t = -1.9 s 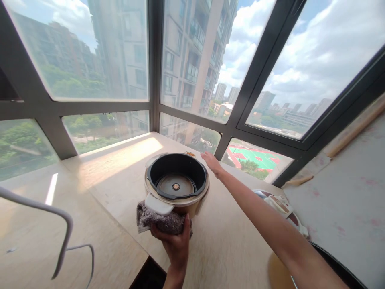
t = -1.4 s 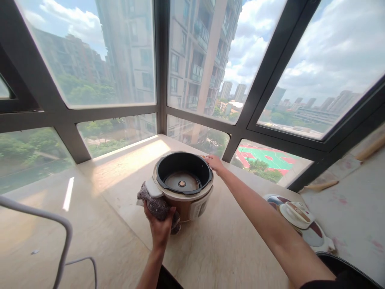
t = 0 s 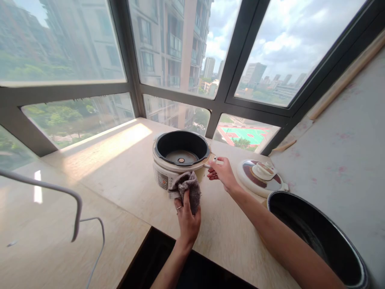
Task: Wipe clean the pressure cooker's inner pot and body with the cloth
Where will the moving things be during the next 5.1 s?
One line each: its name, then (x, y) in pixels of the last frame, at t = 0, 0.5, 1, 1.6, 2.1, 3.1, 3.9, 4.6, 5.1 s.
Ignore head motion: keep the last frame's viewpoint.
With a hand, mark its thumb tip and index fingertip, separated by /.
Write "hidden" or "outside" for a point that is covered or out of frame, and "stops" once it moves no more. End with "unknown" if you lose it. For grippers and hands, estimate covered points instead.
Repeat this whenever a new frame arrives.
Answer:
gray-purple cloth: (186, 189) (207, 217) (242, 234) outside outside (307, 249) (306, 238) stops
black and copper inner pot: (313, 239) (313, 239) (313, 239) (313, 239) (314, 235) (274, 178) (189, 126) (185, 141) (183, 150)
left hand: (196, 203)/(186, 190) (208, 211)/(199, 198) (236, 219)/(238, 222) (251, 213)/(241, 203) (289, 229)/(280, 217) (219, 187)/(213, 172) (157, 111)/(157, 120) (159, 130)/(160, 138) (158, 145)/(159, 147)
right hand: (209, 160)/(216, 160) (219, 185)/(222, 177) (256, 246)/(252, 224) outside/(286, 265) outside (295, 236)/(308, 220) (221, 127)/(217, 112) (200, 138)/(207, 138) (200, 153)/(204, 152)

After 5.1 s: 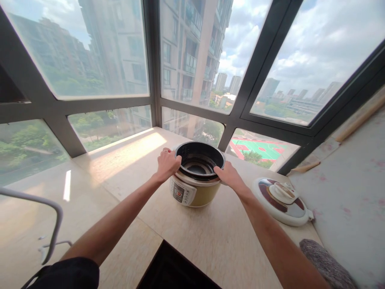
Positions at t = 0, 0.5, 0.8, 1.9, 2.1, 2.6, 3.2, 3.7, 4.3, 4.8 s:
cream and gold pressure cooker body: (196, 183) (197, 180) (196, 180) (205, 189) stops
black and copper inner pot: (199, 162) (198, 161) (197, 162) (204, 170) (204, 170) (204, 170) (204, 170) (204, 170) hidden hidden
white and maroon cooker lid: (282, 199) (282, 199) (282, 199) (282, 199) (282, 199) (283, 197) (280, 207) (349, 239) (232, 160) (209, 166)
right hand: (216, 168)/(219, 166) (225, 167)/(226, 170) (226, 169)/(226, 170) (303, 209)/(299, 208) (322, 236)/(316, 230) (314, 259)/(318, 251) (320, 260)/(321, 254) (337, 271)/(327, 262) (314, 247)/(307, 237) (258, 196)/(257, 191)

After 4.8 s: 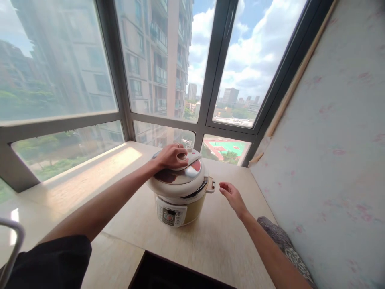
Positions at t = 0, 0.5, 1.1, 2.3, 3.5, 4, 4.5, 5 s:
cream and gold pressure cooker body: (179, 205) (181, 205) (182, 206) (182, 205) hidden (186, 221) (191, 224) (192, 224)
white and maroon cooker lid: (178, 172) (183, 175) (183, 177) (182, 177) (181, 178) (189, 187) (195, 187) (196, 187)
left hand: (187, 159)/(185, 158) (191, 163)/(191, 163) (193, 163)/(191, 164) (193, 166)/(189, 165) (192, 166)/(187, 165) (203, 171)/(198, 170) (212, 179)/(204, 173) (207, 179)/(200, 173)

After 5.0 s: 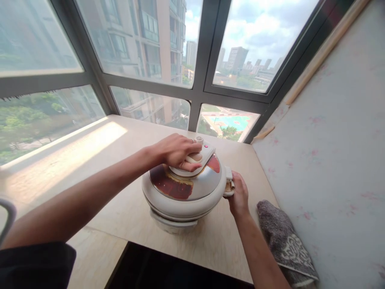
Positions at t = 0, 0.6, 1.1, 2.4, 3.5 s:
cream and gold pressure cooker body: (180, 217) (181, 216) (182, 217) (206, 236) (267, 247)
white and maroon cooker lid: (185, 175) (185, 175) (186, 175) (215, 187) (286, 203)
left hand: (199, 166)/(190, 156) (202, 162)/(190, 152) (205, 157)/(190, 150) (171, 176)/(171, 164) (240, 184)/(230, 171)
right hand: (232, 172)/(226, 175) (232, 173)/(229, 179) (232, 173)/(228, 180) (259, 189)/(258, 194) (347, 222)/(336, 216)

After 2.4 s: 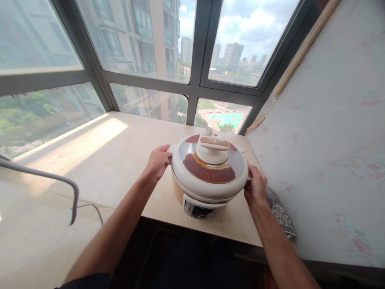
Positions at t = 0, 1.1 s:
cream and gold pressure cooker body: (203, 201) (252, 208)
white and maroon cooker lid: (210, 163) (268, 173)
left hand: (173, 155)/(172, 147) (230, 158)/(223, 151)
right hand: (246, 163)/(246, 168) (314, 184)/(307, 183)

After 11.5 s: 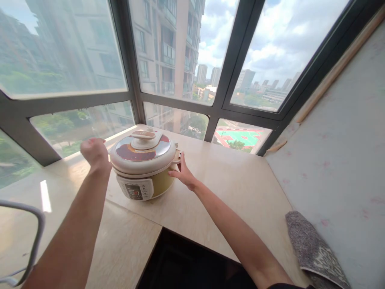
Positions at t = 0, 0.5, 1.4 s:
cream and gold pressure cooker body: (160, 189) (148, 181) (148, 181)
gray-purple cloth: (314, 250) (314, 250) (253, 207)
white and maroon cooker lid: (159, 157) (144, 149) (144, 149)
left hand: (106, 141)/(101, 140) (243, 210)/(249, 208) (254, 231)/(246, 212)

